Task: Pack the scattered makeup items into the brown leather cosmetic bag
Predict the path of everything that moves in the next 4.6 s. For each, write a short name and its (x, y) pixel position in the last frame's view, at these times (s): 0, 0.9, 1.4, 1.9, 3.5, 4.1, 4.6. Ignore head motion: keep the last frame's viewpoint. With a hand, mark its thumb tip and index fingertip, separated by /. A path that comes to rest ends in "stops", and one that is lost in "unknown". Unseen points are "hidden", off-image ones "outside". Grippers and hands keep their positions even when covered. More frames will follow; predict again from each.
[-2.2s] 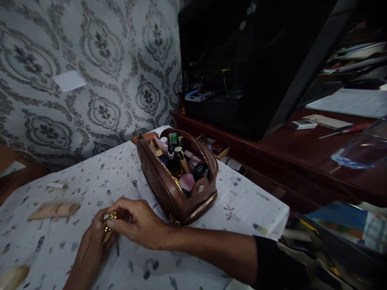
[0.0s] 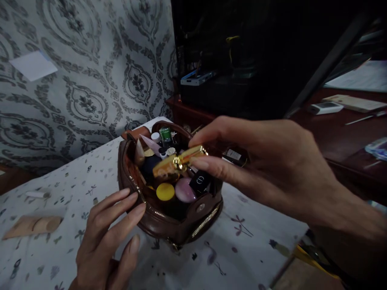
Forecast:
small shiny gold cosmetic case: (178, 163) (158, 174) (151, 177) (151, 177) hidden hidden hidden
left hand: (129, 231)/(143, 208) (134, 229)/(139, 208) (139, 228)/(140, 206) (141, 231)/(140, 207) (32, 232)/(23, 221) (41, 210)/(40, 208) (60, 190)/(56, 186)
right hand: (188, 159)/(189, 158) (157, 170)/(149, 173) (156, 162)/(155, 170) (204, 222)/(191, 219) outside outside outside

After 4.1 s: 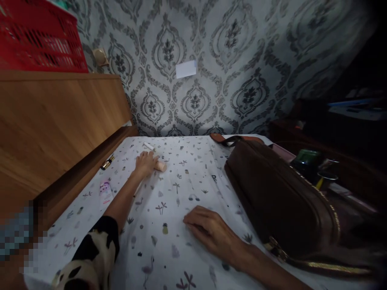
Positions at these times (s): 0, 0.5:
left hand: (157, 156)/(153, 155) (162, 150)/(160, 146)

